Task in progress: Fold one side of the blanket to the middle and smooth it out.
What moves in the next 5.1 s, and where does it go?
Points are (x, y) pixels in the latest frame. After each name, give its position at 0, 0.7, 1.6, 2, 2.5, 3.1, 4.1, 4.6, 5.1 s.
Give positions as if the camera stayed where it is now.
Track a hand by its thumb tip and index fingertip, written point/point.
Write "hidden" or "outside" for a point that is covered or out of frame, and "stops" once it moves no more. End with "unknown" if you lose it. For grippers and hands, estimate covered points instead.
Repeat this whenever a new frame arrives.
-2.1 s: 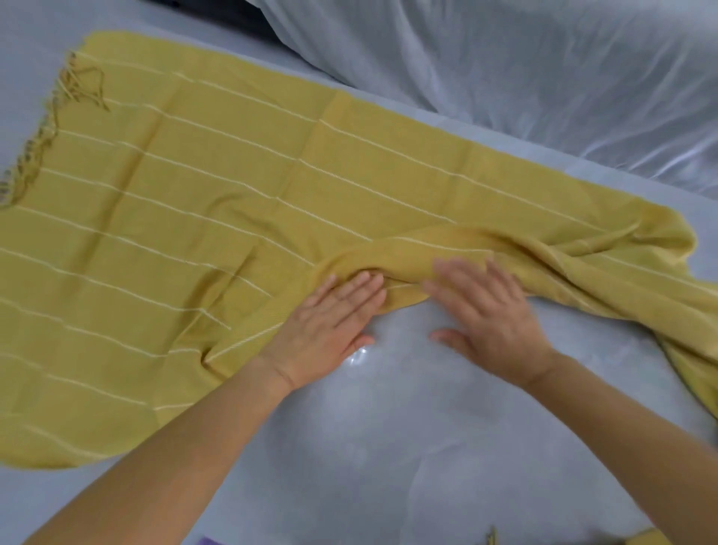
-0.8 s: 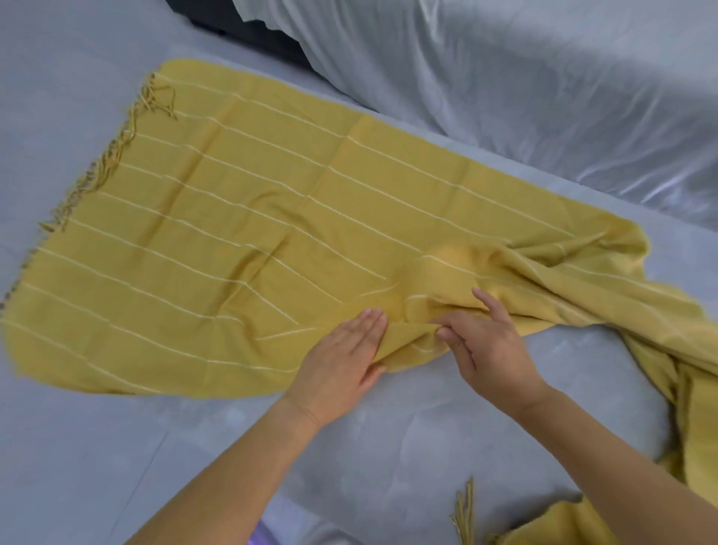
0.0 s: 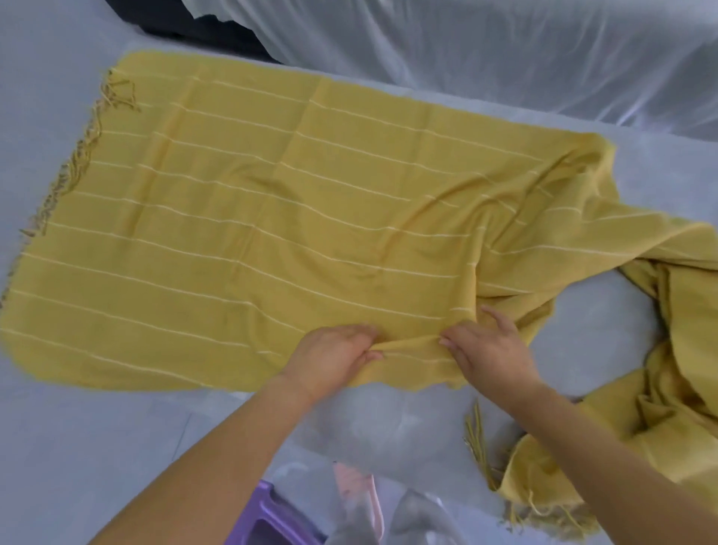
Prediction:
yellow striped fringed blanket: (376, 242) (380, 251) (381, 276) (381, 277) (375, 276) (389, 270) (387, 274) (385, 279) (375, 279)
left hand: (380, 350)/(374, 335) (366, 380)/(365, 329) (345, 477)/(363, 437) (350, 465)/(344, 412) (312, 423)/(284, 380) (261, 439)/(242, 399) (224, 401)/(174, 368) (280, 416)/(238, 371) (513, 475)/(476, 377)
right hand: (450, 328)/(451, 332) (404, 403)/(416, 353) (485, 463)/(454, 422) (425, 496)/(433, 442) (400, 476)/(409, 435) (399, 486)/(415, 441) (388, 456)/(396, 414) (412, 459)/(416, 407) (555, 521)/(546, 464)

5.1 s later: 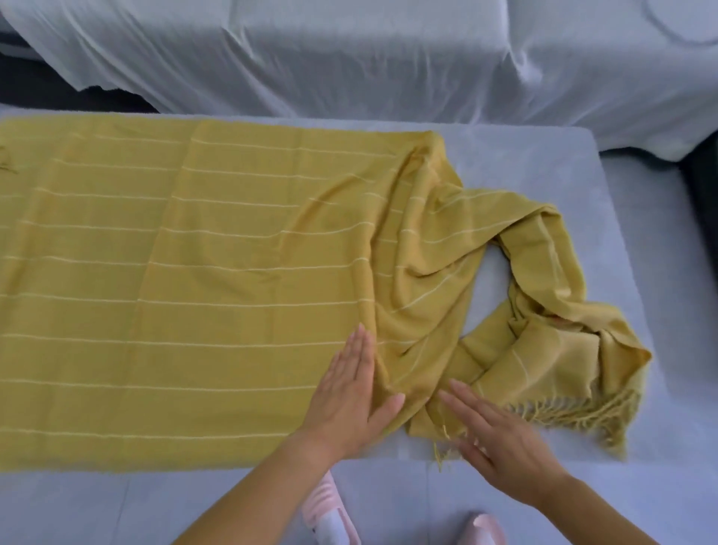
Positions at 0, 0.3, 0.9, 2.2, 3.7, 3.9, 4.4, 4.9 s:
yellow striped fringed blanket: (292, 292) (292, 292) (292, 292) (302, 299) (363, 274) (372, 284) (388, 279) (385, 276)
left hand: (404, 396)/(366, 329) (506, 419)/(464, 348) (601, 340)/(567, 284) (591, 288)/(516, 291) (715, 329)/(645, 351) outside/(694, 385) outside outside
right hand: (452, 430)/(440, 387) (560, 443)/(540, 404) (658, 355)/(636, 318) (581, 268)/(542, 249) (651, 135)/(656, 138) (647, 114)/(643, 117) (609, 88)/(621, 91) (593, 122)/(602, 122)

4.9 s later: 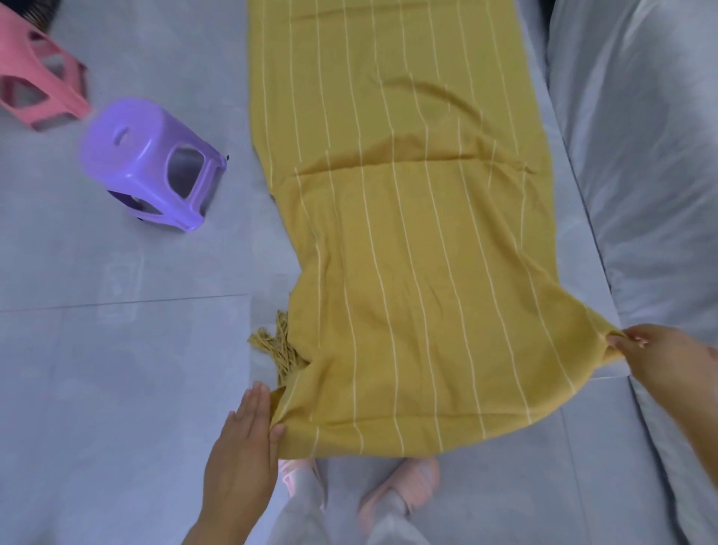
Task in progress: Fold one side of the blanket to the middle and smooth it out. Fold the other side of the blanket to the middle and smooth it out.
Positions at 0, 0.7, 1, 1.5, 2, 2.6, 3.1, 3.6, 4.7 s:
yellow striped fringed blanket: (409, 208) (410, 208) (417, 207) (420, 210) (416, 215) (400, 166) (404, 155) (402, 145) (400, 124)
left hand: (276, 417)/(259, 391) (314, 391)/(298, 369) (329, 391)/(309, 360) (368, 360)/(331, 318) (371, 359)/(334, 316) (318, 227)/(293, 202) (332, 191)/(305, 166) (332, 144)/(302, 120) (341, 227)/(321, 204)
right hand: (619, 336)/(630, 359) (585, 331)/(592, 332) (585, 330)/(591, 328) (512, 338)/(539, 297) (479, 364)/(494, 308) (512, 237)/(539, 221) (474, 179)/(489, 163) (473, 135)/(488, 118) (374, 237)/(375, 221)

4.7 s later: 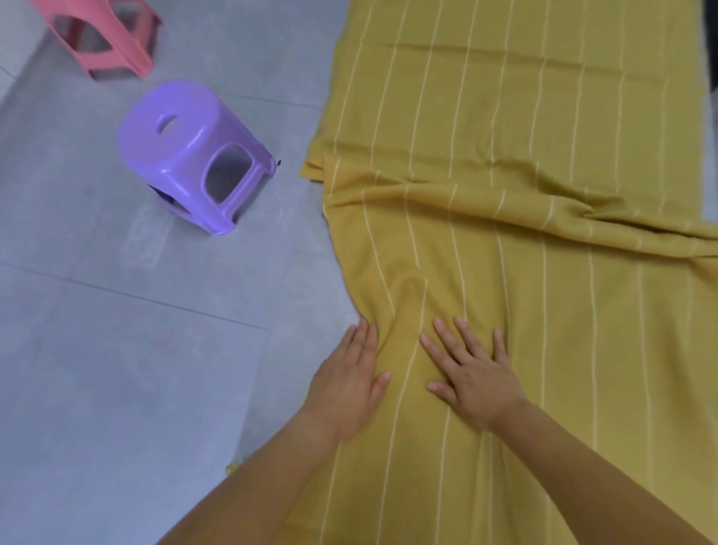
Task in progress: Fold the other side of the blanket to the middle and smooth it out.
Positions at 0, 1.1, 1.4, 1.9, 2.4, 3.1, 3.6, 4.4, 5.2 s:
yellow striped fringed blanket: (516, 258) (491, 229) (449, 197) (458, 200) (478, 211) (478, 232) (461, 233) (460, 241) (469, 254)
left hand: (390, 366)/(371, 316) (331, 204)/(310, 188) (334, 197)/(326, 186) (336, 188)/(327, 195) (325, 233)/(327, 232) (305, 253)/(288, 253) (299, 251)/(286, 245) (328, 285)/(324, 273) (331, 337)/(329, 326)
right hand: (428, 376)/(433, 342) (395, 315)/(408, 282) (362, 230)/(382, 204) (368, 242)/(391, 216) (394, 287)/(415, 263) (387, 299)/(414, 276) (344, 347)/(407, 300) (324, 357)/(383, 302) (311, 396)/(376, 358)

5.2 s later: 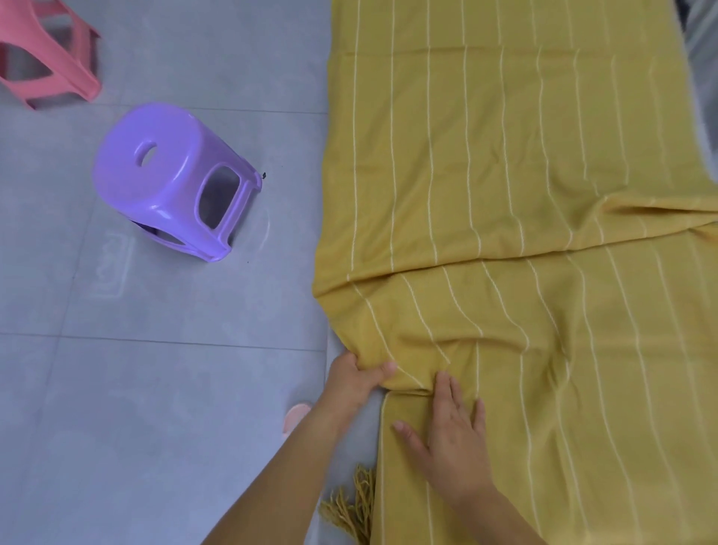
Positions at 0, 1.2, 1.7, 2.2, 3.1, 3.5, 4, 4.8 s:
yellow striped fringed blanket: (522, 258) (543, 279) (541, 306) (536, 309) (546, 328) (550, 334) (546, 367) (562, 394)
left hand: (399, 360)/(388, 348) (398, 413)/(371, 397) (371, 428)/(365, 440) (389, 488)/(380, 479) (369, 537)/(326, 499) outside/(354, 530) outside/(339, 536) outside
right hand: (395, 423)/(439, 370) outside/(489, 490) outside outside outside/(497, 536) outside outside/(497, 541) outside/(501, 541)

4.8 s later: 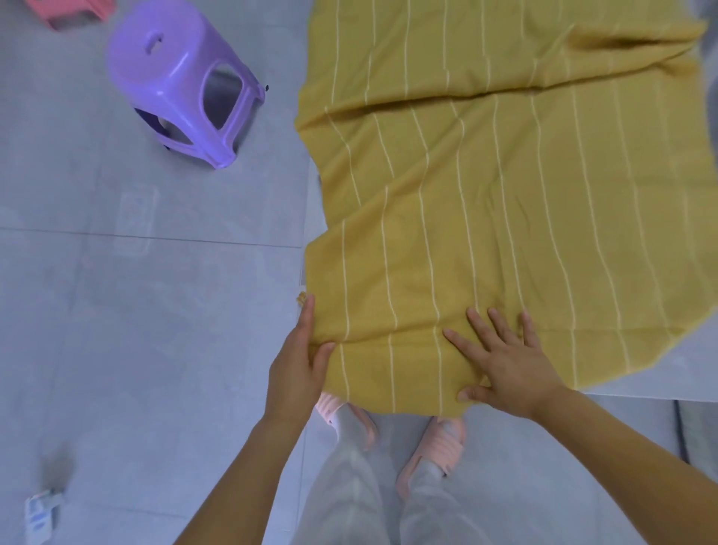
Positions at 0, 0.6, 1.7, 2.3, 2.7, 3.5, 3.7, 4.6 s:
yellow striped fringed blanket: (499, 163) (511, 166) (524, 119) (603, 110) (691, 70) outside outside outside
left hand: (334, 336)/(311, 292) (378, 338)/(357, 290) (626, 318)/(639, 251) outside outside/(712, 221) outside outside outside
right hand: (460, 400)/(454, 334) (524, 405)/(521, 327) (701, 286)/outside outside outside outside/(708, 385) outside outside

